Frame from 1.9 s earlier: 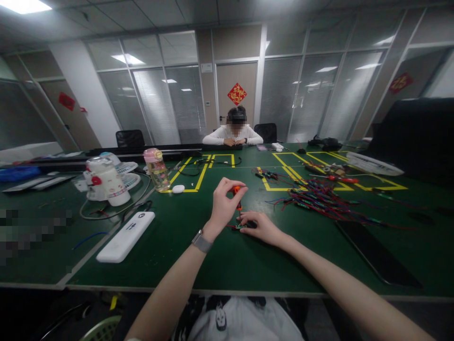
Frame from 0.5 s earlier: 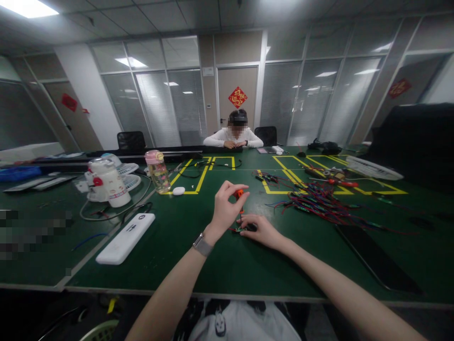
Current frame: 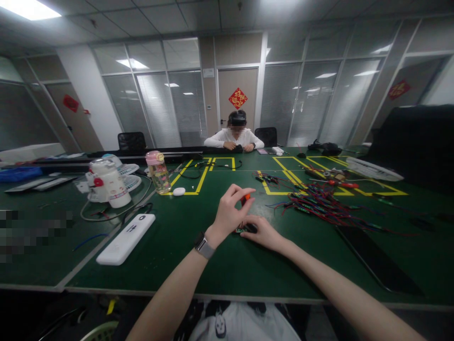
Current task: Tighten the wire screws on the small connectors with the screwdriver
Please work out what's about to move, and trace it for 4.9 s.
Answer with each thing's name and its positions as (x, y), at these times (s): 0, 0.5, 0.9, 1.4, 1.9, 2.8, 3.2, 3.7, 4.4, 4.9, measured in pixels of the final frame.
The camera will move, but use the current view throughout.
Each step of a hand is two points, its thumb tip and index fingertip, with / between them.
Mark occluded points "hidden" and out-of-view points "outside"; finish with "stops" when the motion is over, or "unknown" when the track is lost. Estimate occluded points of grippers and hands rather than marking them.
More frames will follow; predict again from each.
left hand: (251, 198)/(255, 190) (244, 191)/(249, 185) (243, 191)/(250, 184) (243, 193)/(251, 183) (244, 193)/(251, 186) (247, 194)/(251, 186) stops

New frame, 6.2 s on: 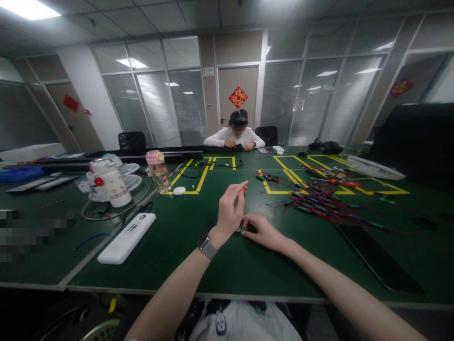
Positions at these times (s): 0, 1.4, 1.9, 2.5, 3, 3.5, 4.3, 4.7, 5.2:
orange-handled screwdriver: (243, 197) (243, 200) (243, 199) (241, 199) (234, 201) (240, 200) stops

